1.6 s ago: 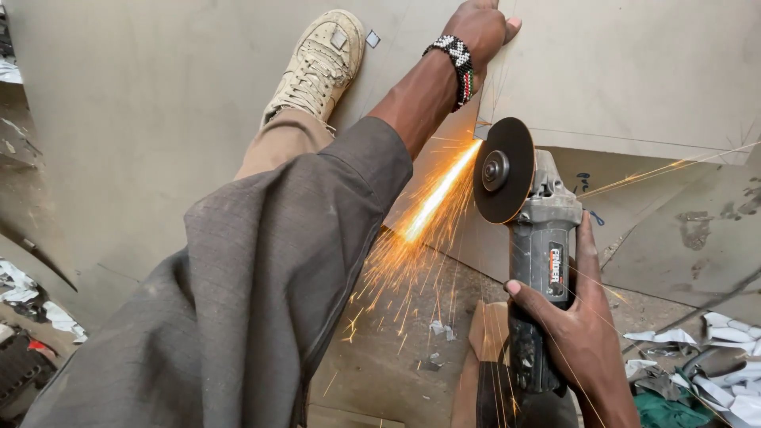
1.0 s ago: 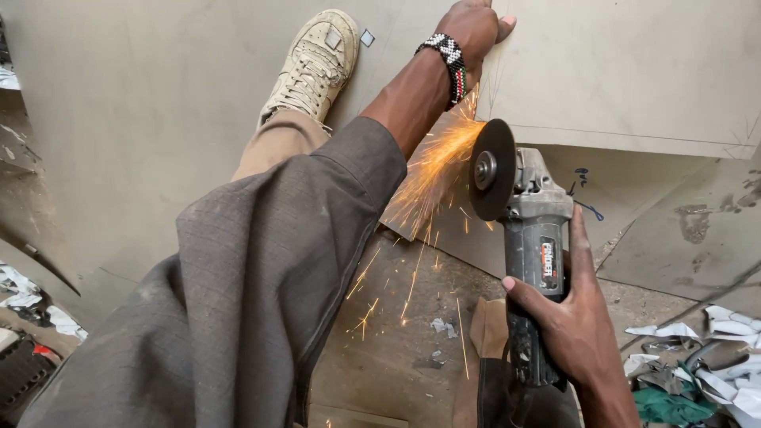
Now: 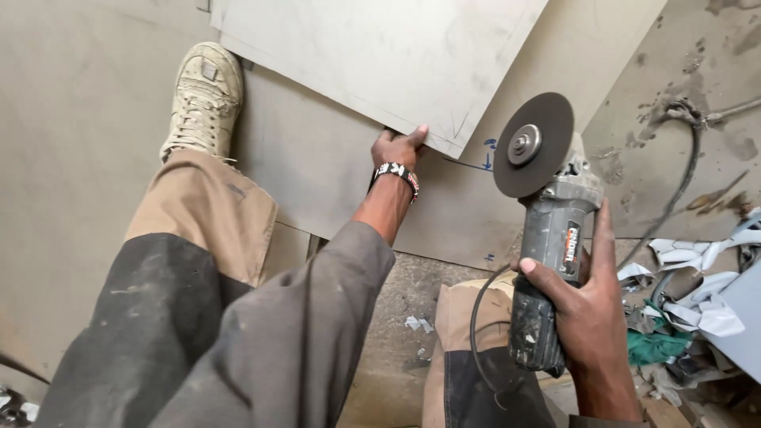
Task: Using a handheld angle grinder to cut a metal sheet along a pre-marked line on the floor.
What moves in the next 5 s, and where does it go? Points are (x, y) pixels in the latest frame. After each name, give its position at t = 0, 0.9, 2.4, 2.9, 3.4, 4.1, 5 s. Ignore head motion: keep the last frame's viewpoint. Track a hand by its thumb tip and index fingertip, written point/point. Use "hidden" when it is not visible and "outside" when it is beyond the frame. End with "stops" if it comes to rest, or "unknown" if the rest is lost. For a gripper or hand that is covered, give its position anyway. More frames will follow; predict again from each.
angle grinder: (553, 235) (549, 252) (541, 236) (536, 236) (534, 237) (592, 247) (442, 258)
marked metal sheet: (392, 48) (402, 47) (383, 30) (384, 27) (386, 24) (365, 5) (539, 9)
left hand: (428, 124)/(411, 135) (483, 111)/(451, 136) (479, 111)/(450, 138) (477, 112)/(448, 139) (474, 111)/(445, 136) (352, 49)/(322, 60) outside
right hand: (525, 257)/(610, 196) (525, 276)/(601, 217) (515, 255)/(589, 207) (510, 253)/(586, 205) (512, 259)/(589, 207) (565, 273)/(657, 204) (431, 295)/(501, 200)

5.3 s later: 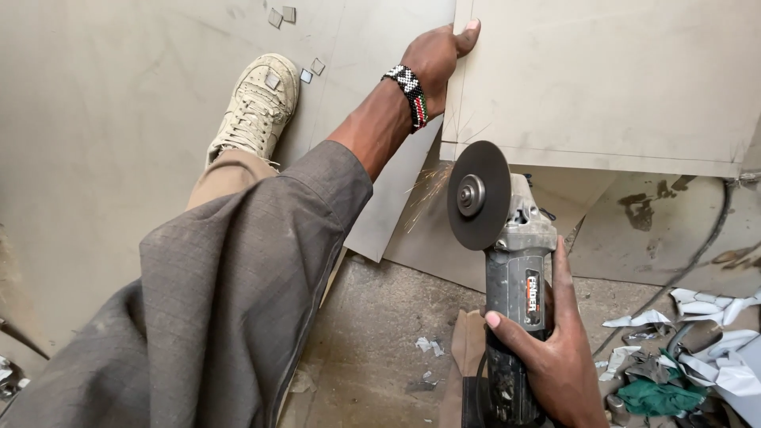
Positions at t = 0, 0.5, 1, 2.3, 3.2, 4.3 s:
left hand: (475, 21)/(449, 31) (475, 24)/(455, 31) (477, 18)/(475, 45) (484, 18)/(474, 47) (487, 21)/(481, 50) (481, 30)/(475, 55)

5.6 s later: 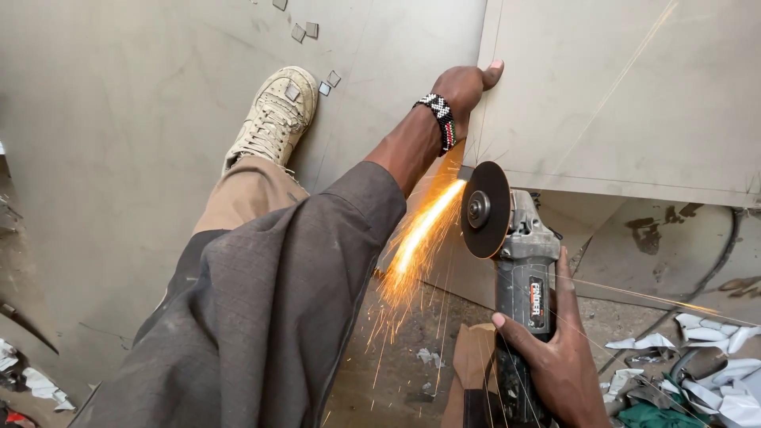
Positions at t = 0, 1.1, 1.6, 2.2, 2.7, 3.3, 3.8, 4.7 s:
angle grinder: (523, 289) (726, 343) (711, 351) (684, 334) (686, 332) (689, 326) (691, 322) (687, 318)
marked metal sheet: (624, 83) (532, 82) (545, 86) (546, 94) (543, 93) (535, 60) (534, 53) (528, 49)
left hand: (493, 63)/(486, 83) (546, 135)/(502, 146) (565, 136)/(537, 143) (561, 128)/(531, 127) (559, 126)/(520, 124) (554, 129)/(506, 135) stops
right hand: (498, 310)/(568, 241) (708, 355)/outside (692, 365)/outside (667, 353)/(737, 311) (665, 345)/(738, 306) (668, 337)/(739, 300) (671, 332)/(742, 298) (669, 330)/(738, 296)

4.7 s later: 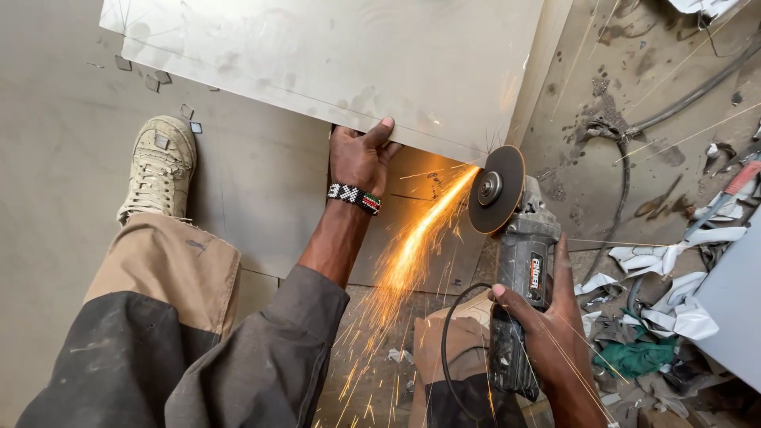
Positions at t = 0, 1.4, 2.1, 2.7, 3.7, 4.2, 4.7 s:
angle grinder: (522, 265) (541, 285) (411, 308) (410, 304) (413, 293) stops
marked metal sheet: (339, 53) (407, 66) (436, 91) (443, 91) (450, 73) (461, 70) (458, 68)
left hand: (390, 122)/(358, 136) (259, 55)/(273, 48) (314, 42)/(326, 52) (328, 56)/(299, 61) (327, 32)/(325, 58) (332, 77)/(347, 35) (333, 25)/(334, 70)
right hand: (497, 282)/(568, 231) (526, 310)/(596, 235) (425, 319)/(482, 245) (412, 319)/(469, 243) (394, 320)/(453, 235) stops

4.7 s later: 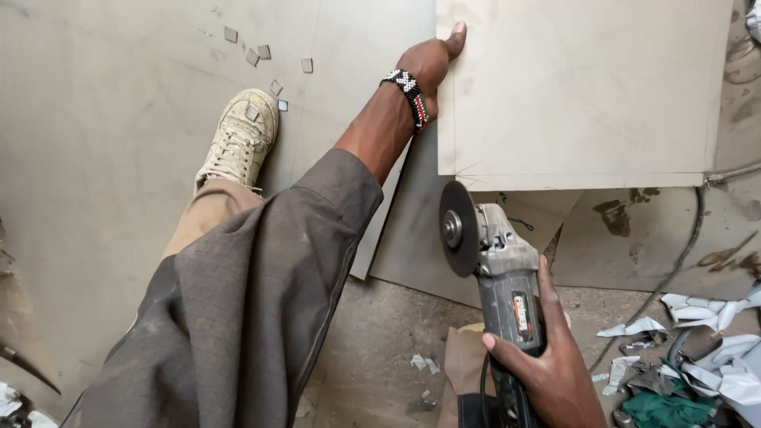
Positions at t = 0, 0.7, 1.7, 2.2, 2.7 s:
angle grinder: (507, 300) (528, 307) outside outside outside
marked metal sheet: (583, 78) (577, 80) hidden outside hidden
right hand: (485, 320)/(547, 244) (510, 332)/(574, 254) outside outside outside

